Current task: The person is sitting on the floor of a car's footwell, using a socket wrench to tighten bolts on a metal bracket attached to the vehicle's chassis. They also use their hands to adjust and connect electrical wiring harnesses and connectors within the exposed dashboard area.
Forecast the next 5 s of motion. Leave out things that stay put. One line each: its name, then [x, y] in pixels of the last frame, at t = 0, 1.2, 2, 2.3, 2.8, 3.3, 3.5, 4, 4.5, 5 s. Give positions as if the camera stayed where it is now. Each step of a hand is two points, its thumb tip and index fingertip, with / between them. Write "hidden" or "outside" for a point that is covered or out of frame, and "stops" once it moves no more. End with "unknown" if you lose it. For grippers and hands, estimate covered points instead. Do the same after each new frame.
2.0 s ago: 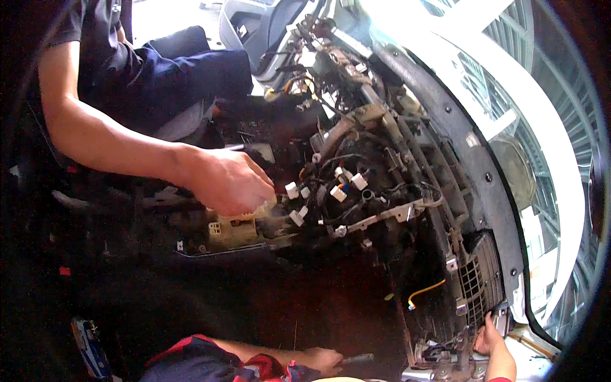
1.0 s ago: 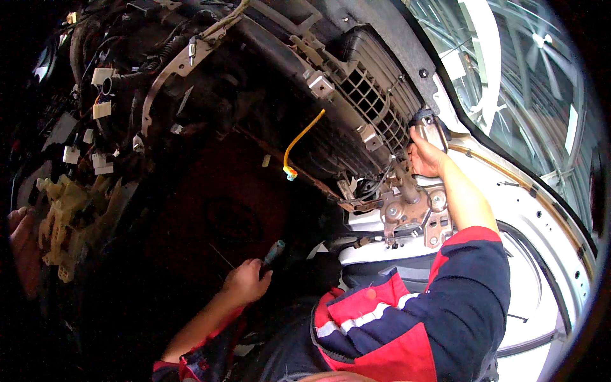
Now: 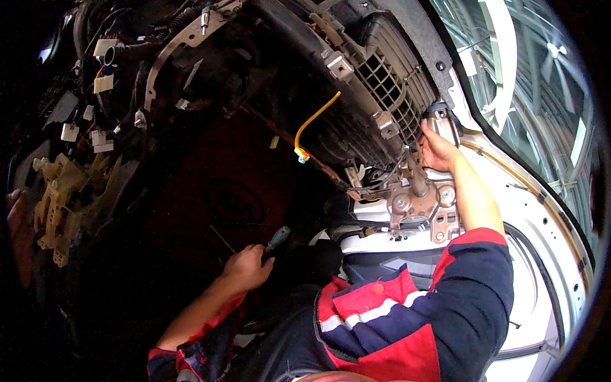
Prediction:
ratchet socket wrench with dark green handle: [271, 245] [273, 244] [270, 242] [266, 237] [264, 237] [254, 226] [229, 236] [238, 231] [262, 231] [315, 182]
small silver bolt: hidden hidden [440, 126] [447, 132] [445, 211] [376, 298] hidden hidden hidden hidden
left hand: [272, 259]/[260, 255] [272, 261]/[261, 255] [271, 259]/[258, 255] [269, 256]/[258, 252] [266, 254]/[255, 251] [256, 247]/[249, 243] [234, 249]/[227, 245] [245, 248]/[235, 242] [272, 237]/[264, 236] [314, 174]/[315, 171]
right hand: [423, 121]/[402, 139] [423, 121]/[404, 136] [437, 123]/[435, 134] [454, 129]/[447, 128] [433, 219]/[455, 200] [372, 302]/[370, 301] [393, 294]/[392, 295] [375, 289]/[374, 293] [320, 248]/[321, 240] [347, 171]/[353, 170]

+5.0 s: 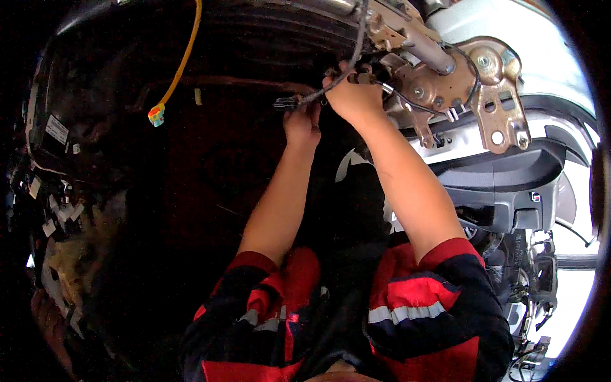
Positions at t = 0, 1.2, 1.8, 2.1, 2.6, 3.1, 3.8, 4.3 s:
left hand: [301, 99]/[302, 94] [321, 71]/[337, 62] [330, 68]/[347, 60] [324, 70]/[340, 60] [320, 70]/[334, 59] [339, 72]/[350, 67] [332, 74]/[347, 66] [320, 63]/[339, 46]
right hand: [333, 78]/[343, 73] [329, 77]/[350, 66] [331, 73]/[350, 65] [332, 74]/[352, 64] [331, 69]/[350, 65] [344, 72]/[363, 62] [336, 76]/[357, 67] [374, 64]/[372, 68]

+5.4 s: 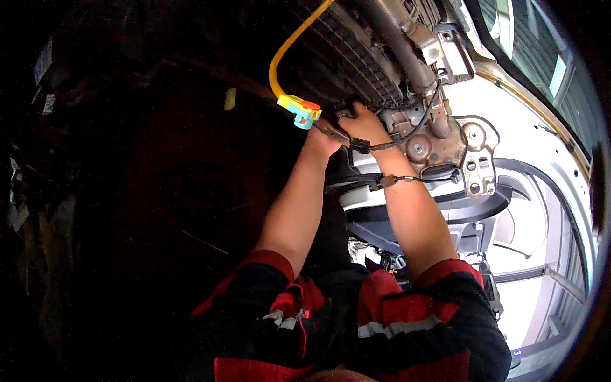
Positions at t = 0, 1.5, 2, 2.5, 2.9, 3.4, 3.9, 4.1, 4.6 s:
ratchet socket wrench with dark green handle: hidden hidden hidden [217, 218] [109, 219] [75, 236] [113, 214] [162, 201] [186, 195]
left hand: [323, 104]/[340, 99] [322, 110]/[330, 107] [301, 119]/[306, 117] [235, 211]/[234, 209] [150, 212]/[149, 200] [102, 226]/[105, 213] [138, 209]/[143, 186] [165, 207]/[178, 170] [205, 213]/[226, 170]
right hand: [344, 120]/[347, 113] [342, 124]/[347, 119] [336, 113]/[340, 111] [331, 111]/[336, 108] [343, 117]/[351, 101] [151, 163]/[144, 177] [169, 227]/[153, 169] [212, 189]/[204, 163] [248, 204]/[230, 178]

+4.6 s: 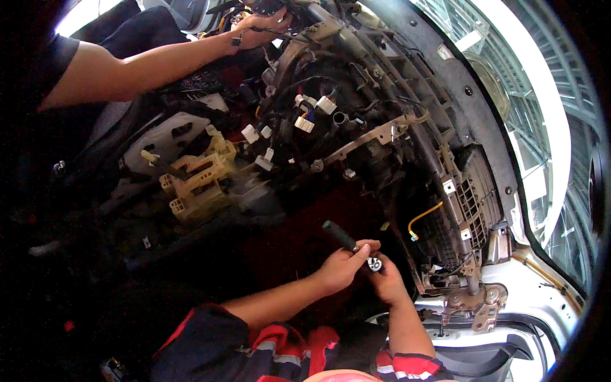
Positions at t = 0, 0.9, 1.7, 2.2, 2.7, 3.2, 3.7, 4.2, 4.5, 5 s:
ratchet socket wrench with dark green handle: [351, 244] [371, 264] [331, 220] [357, 254] [358, 297] [387, 281] [402, 272] [405, 270] stops
left hand: [367, 250]/[377, 245] [374, 271]/[371, 267] [343, 220]/[342, 221] [359, 260]/[354, 258] [349, 301]/[344, 299] [387, 283]/[384, 286] [397, 277]/[396, 275] [402, 275]/[402, 273] stops
right hand: [366, 269]/[365, 255] [385, 265]/[389, 258] [310, 111]/[291, 122] [370, 258]/[371, 239] [383, 296]/[372, 304] [429, 274]/[432, 270] [426, 264]/[424, 265] [426, 268]/[428, 268] [424, 268]/[430, 268] [431, 264]/[429, 267]

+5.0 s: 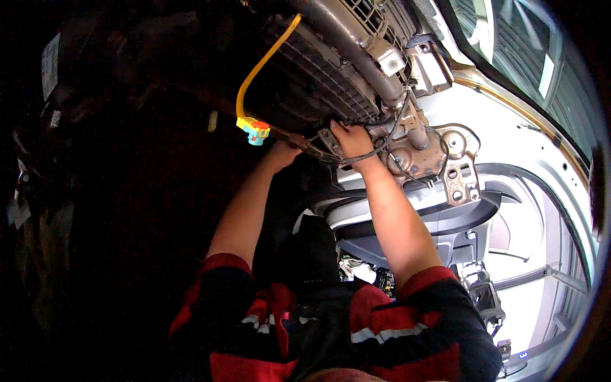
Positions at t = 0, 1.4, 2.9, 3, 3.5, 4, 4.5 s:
ratchet socket wrench with dark green handle: [304, 142] [302, 137] [306, 135] [303, 137] [287, 126] [292, 129] [290, 138]
left hand: [300, 147]/[299, 142] [300, 146]/[301, 137] [303, 137]/[303, 139] [304, 140]/[303, 141] [286, 122]/[283, 112] [295, 127]/[291, 128] [299, 133]/[293, 132]
right hand: [329, 123]/[330, 126] [323, 131]/[323, 132] [318, 136]/[325, 124] [318, 137]/[324, 127] [309, 132]/[325, 122] [318, 131]/[328, 125] [324, 127]/[326, 123]

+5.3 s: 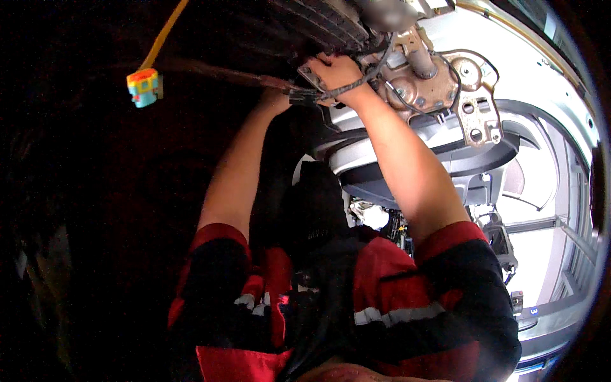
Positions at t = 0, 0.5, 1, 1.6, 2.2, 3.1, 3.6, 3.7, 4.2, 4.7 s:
ratchet socket wrench with dark green handle: [287, 86] [267, 79] [283, 85] [272, 81] [279, 80] [242, 111] [227, 143] [222, 146] stops
left hand: [291, 88]/[283, 85] [277, 81]/[271, 82] [287, 88]/[279, 83] [284, 88]/[276, 84] [285, 90]/[278, 86] [225, 122]/[223, 117] [251, 109]/[253, 101] [263, 88]/[273, 80] [265, 68]/[280, 59] [259, 65]/[278, 51]

